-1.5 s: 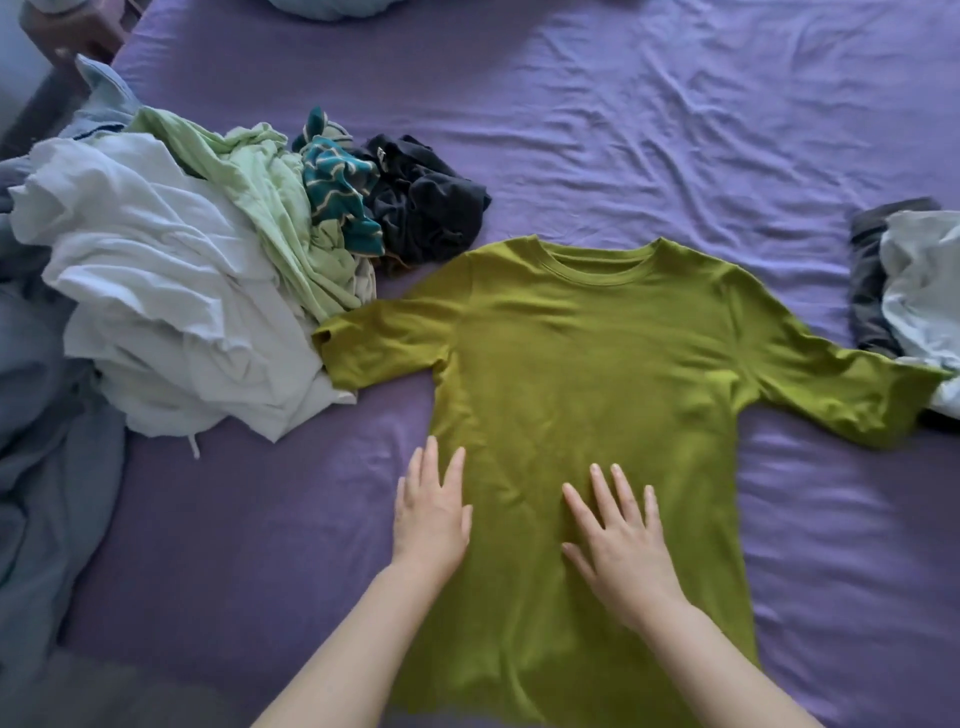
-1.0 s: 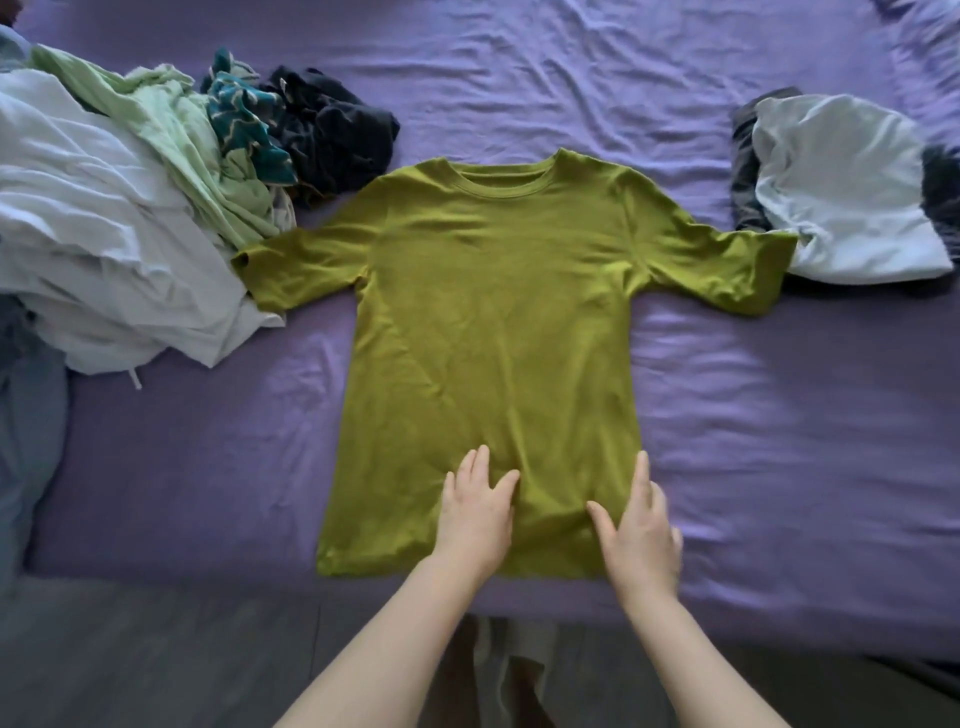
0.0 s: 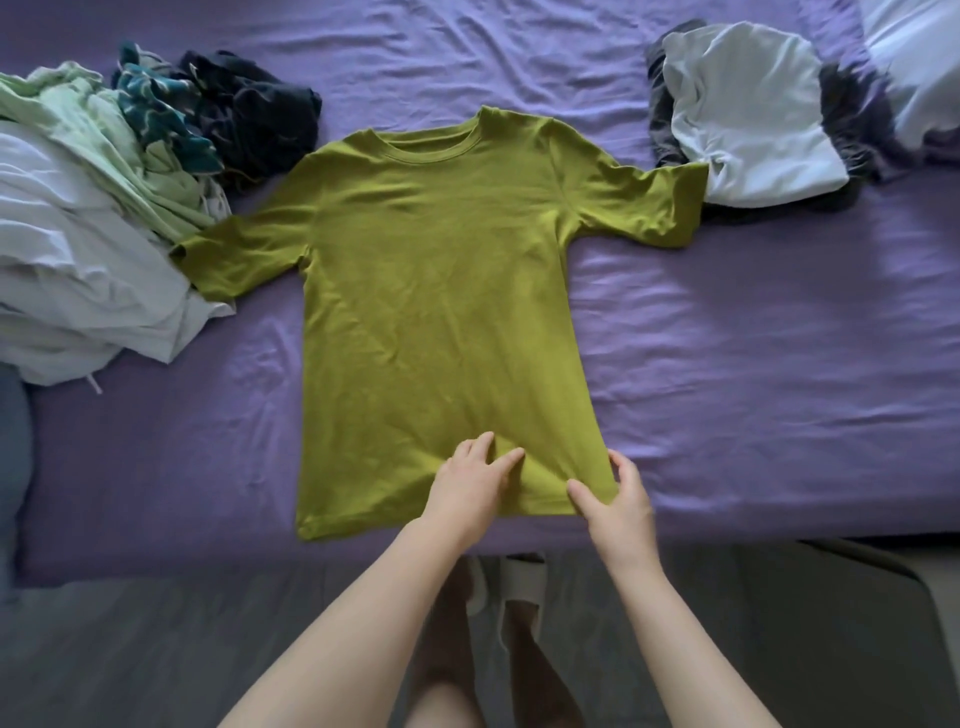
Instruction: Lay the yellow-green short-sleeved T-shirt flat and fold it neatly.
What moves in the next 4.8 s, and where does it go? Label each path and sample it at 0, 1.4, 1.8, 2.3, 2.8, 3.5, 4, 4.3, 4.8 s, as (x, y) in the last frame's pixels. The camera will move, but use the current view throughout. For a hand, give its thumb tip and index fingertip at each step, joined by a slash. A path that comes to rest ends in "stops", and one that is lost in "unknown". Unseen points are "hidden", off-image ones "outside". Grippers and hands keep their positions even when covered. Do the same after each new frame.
yellow-green T-shirt: (439, 315) (446, 297) (447, 300) (445, 319) (445, 319) (431, 279) (430, 278) (456, 299) (467, 325)
left hand: (496, 473)/(516, 440) (466, 414)/(462, 390) (468, 460)/(462, 441) (508, 445)/(510, 444) (522, 274)/(527, 274) (580, 221)/(581, 165) (573, 189)/(555, 152) (506, 122)/(503, 146) (463, 171)/(453, 141)
right hand: (571, 482)/(596, 452) (503, 365)/(523, 371) (533, 366)/(556, 383) (577, 423)/(559, 420) (576, 279)/(570, 271) (684, 131)/(702, 124) (601, 128)/(621, 116) (495, 172)/(498, 157) (542, 239)/(563, 191)

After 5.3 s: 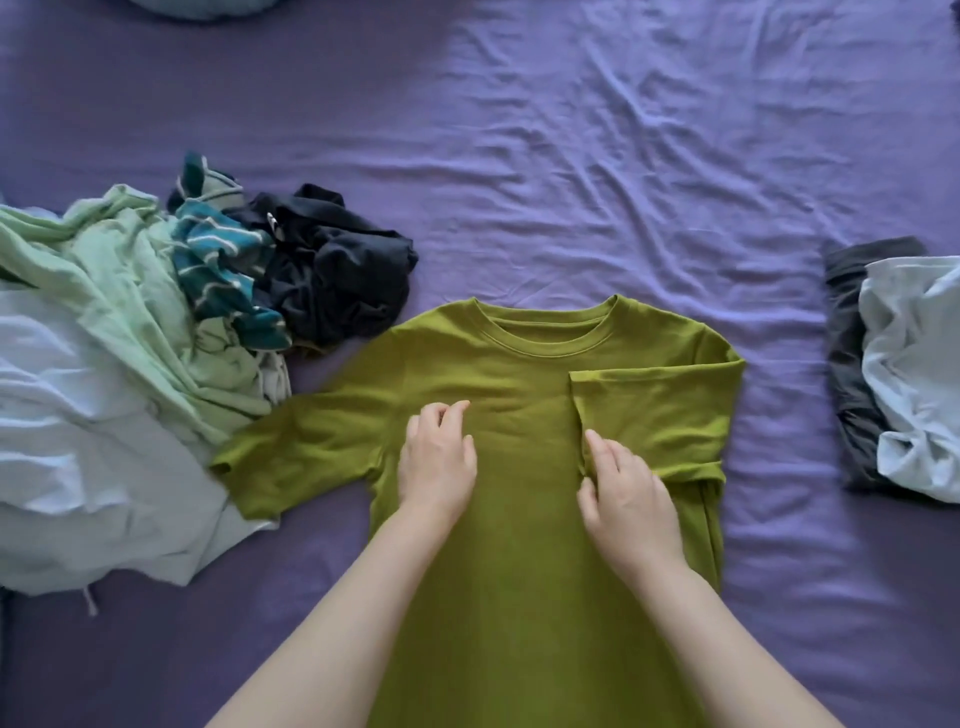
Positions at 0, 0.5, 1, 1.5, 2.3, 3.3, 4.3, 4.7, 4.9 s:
yellow-green T-shirt: (533, 533) (568, 519) (571, 512) (542, 544) (542, 533) (536, 547) (546, 543) (546, 543) (549, 534)
left hand: (462, 430)/(457, 394) (310, 427)/(323, 372) (346, 420)/(320, 424) (403, 378)/(413, 369) (431, 432)/(445, 374) (471, 454)/(454, 391) outside outside outside
right hand: (587, 490)/(592, 441) (393, 467)/(393, 413) (380, 460)/(383, 406) (437, 432)/(490, 396) (517, 412)/(553, 378) (519, 493)/(517, 442) outside outside outside

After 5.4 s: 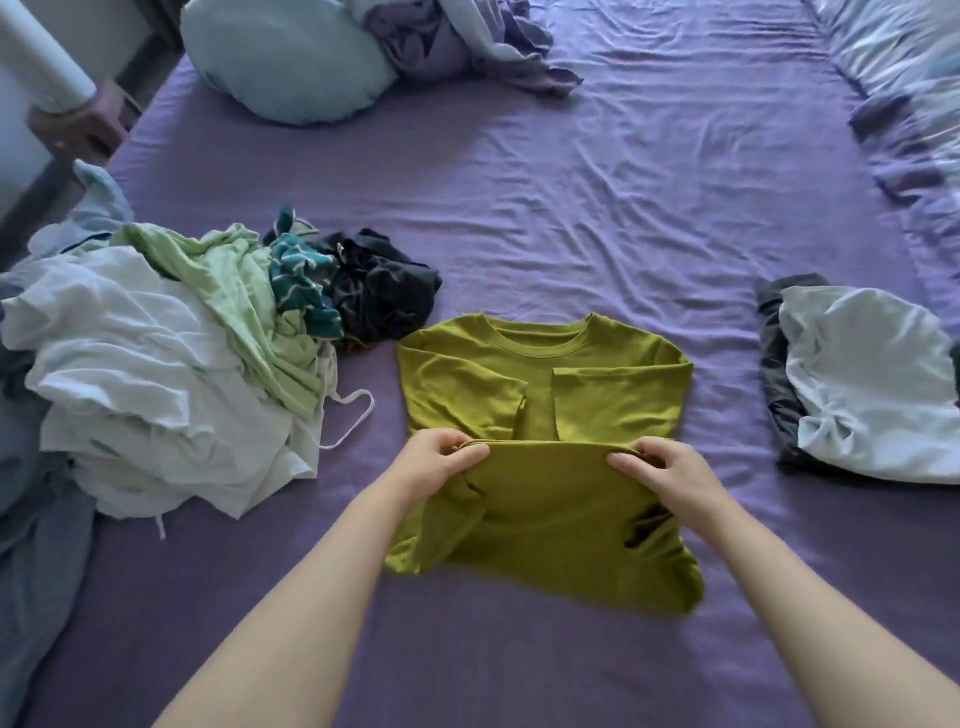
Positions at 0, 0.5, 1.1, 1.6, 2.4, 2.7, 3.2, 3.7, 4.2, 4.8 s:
yellow-green T-shirt: (547, 473) (547, 419) (542, 424) (540, 408) (560, 429) (566, 431) (535, 424) (540, 419) (546, 413) (553, 417)
left hand: (487, 449)/(482, 460) (488, 342)/(478, 362) (479, 396)/(469, 360) (421, 288)/(418, 313) (642, 348)/(634, 344) (633, 333)/(622, 328) (639, 472)/(625, 438) (608, 545)/(608, 521) (620, 503)/(621, 494) (623, 507)/(621, 502)
right hand: (608, 458)/(620, 471) (604, 348)/(622, 359) (596, 409)/(625, 359) (673, 333)/(674, 333) (687, 349)/(689, 344) (672, 363)/(684, 355) (684, 440)/(684, 435) (657, 506)/(678, 486) (660, 524)/(683, 510) (692, 501)/(697, 499)

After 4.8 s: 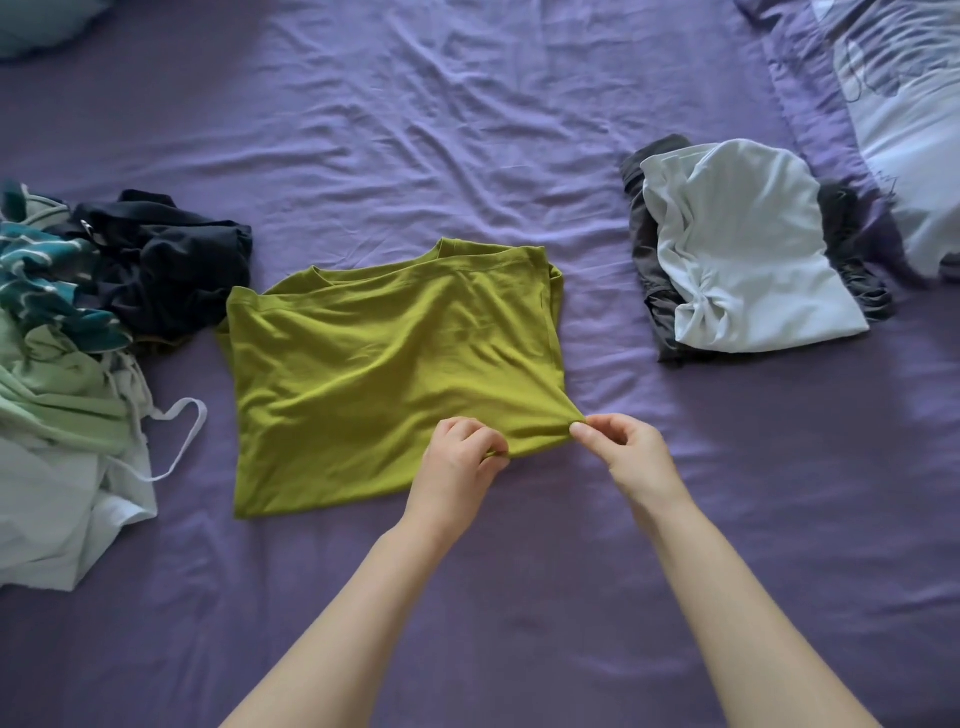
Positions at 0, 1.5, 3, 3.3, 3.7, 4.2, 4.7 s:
yellow-green T-shirt: (402, 375) (448, 428) (418, 398) (416, 402) (456, 372) (668, 279) (655, 303)
left hand: (499, 454)/(498, 449) (443, 334)/(420, 297) (273, 372)/(238, 387) (288, 367)/(274, 376) (358, 294)/(366, 295) (735, 128)/(725, 133) (751, 267)/(658, 222)
right hand: (569, 428)/(573, 425) (510, 341)/(548, 303) (347, 393)/(364, 361) (361, 363)/(385, 366) (457, 306)/(443, 289) (863, 140)/(844, 115) (806, 268)/(839, 228)

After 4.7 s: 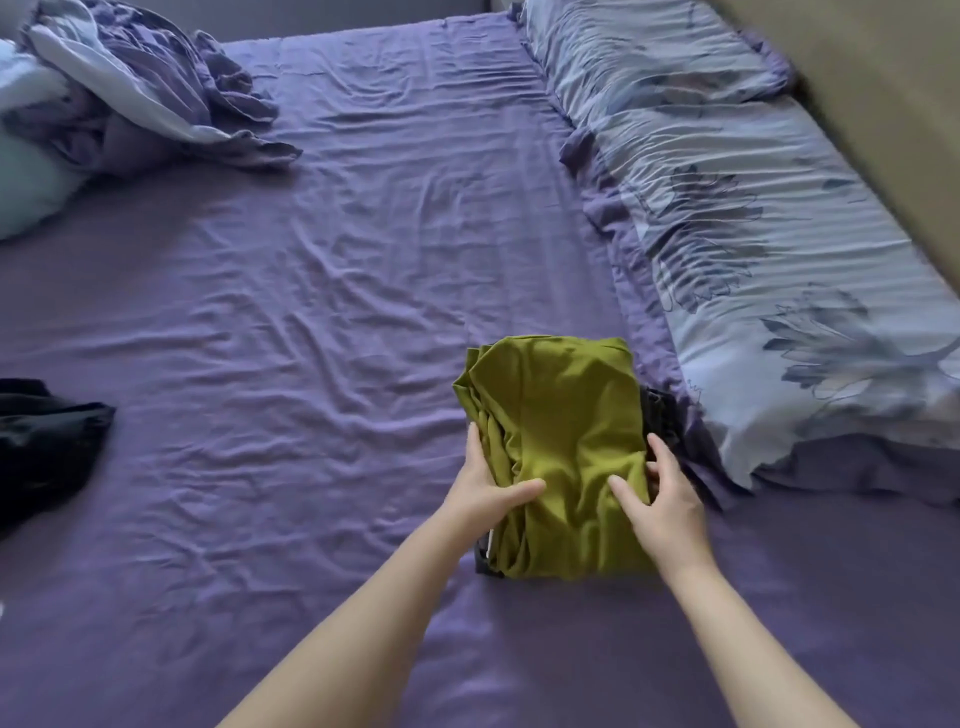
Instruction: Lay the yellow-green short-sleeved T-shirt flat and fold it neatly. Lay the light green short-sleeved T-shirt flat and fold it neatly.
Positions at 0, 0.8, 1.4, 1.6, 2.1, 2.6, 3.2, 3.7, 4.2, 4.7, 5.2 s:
yellow-green T-shirt: (562, 455) (575, 443) (550, 427) stops
left hand: (543, 485)/(477, 424) (406, 547)/(390, 498) outside outside outside outside unknown
right hand: (609, 481)/(644, 438) (490, 540)/(493, 484) (53, 644)/(105, 588) outside outside outside unknown

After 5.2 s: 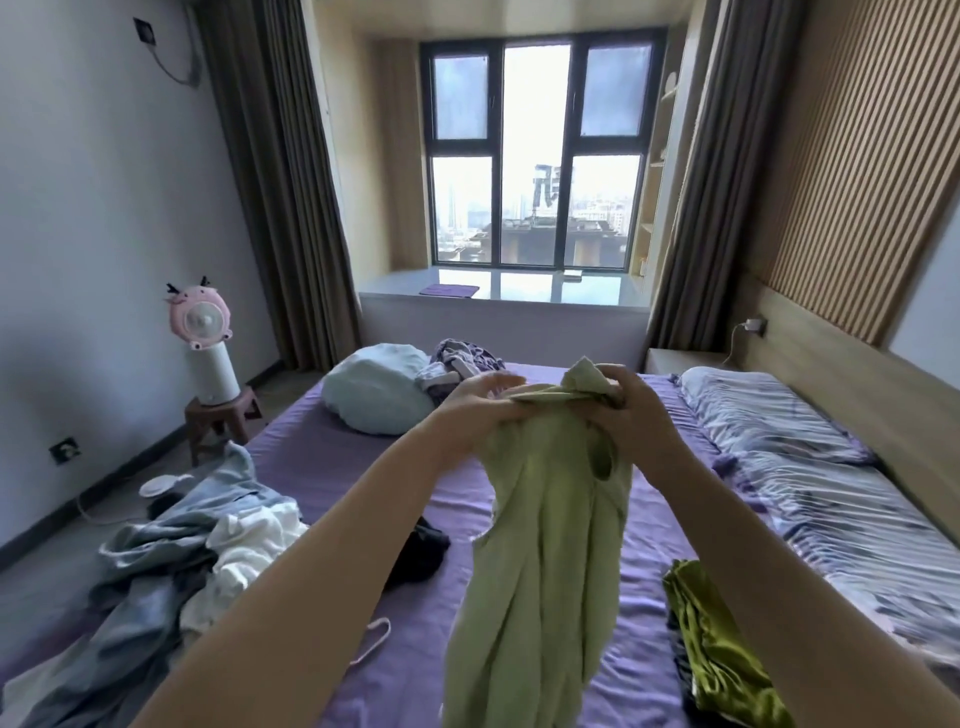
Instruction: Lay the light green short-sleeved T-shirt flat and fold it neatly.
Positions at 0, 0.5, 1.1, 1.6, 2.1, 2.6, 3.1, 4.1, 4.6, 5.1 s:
light green printed T-shirt: (540, 540) (514, 538) (480, 534) (451, 563) (484, 547) (509, 518) (512, 519) (493, 582) (514, 709) outside
left hand: (531, 409)/(529, 388) (512, 409)/(534, 385) (491, 324)/(489, 339) (484, 446)/(480, 406) (522, 453)/(527, 436) (542, 403)/(530, 395) (527, 364)/(504, 389) (387, 429)/(401, 428) (383, 522)/(339, 536) (348, 429)/(299, 451)
right hand: (577, 403)/(579, 374) (541, 405)/(535, 399) (504, 489)/(503, 466) (509, 425)/(512, 438) (532, 399)/(524, 405) (563, 412)/(551, 408) (529, 403)/(535, 383) (661, 465)/(654, 455) (750, 561)/(739, 549) (797, 493)/(784, 512)

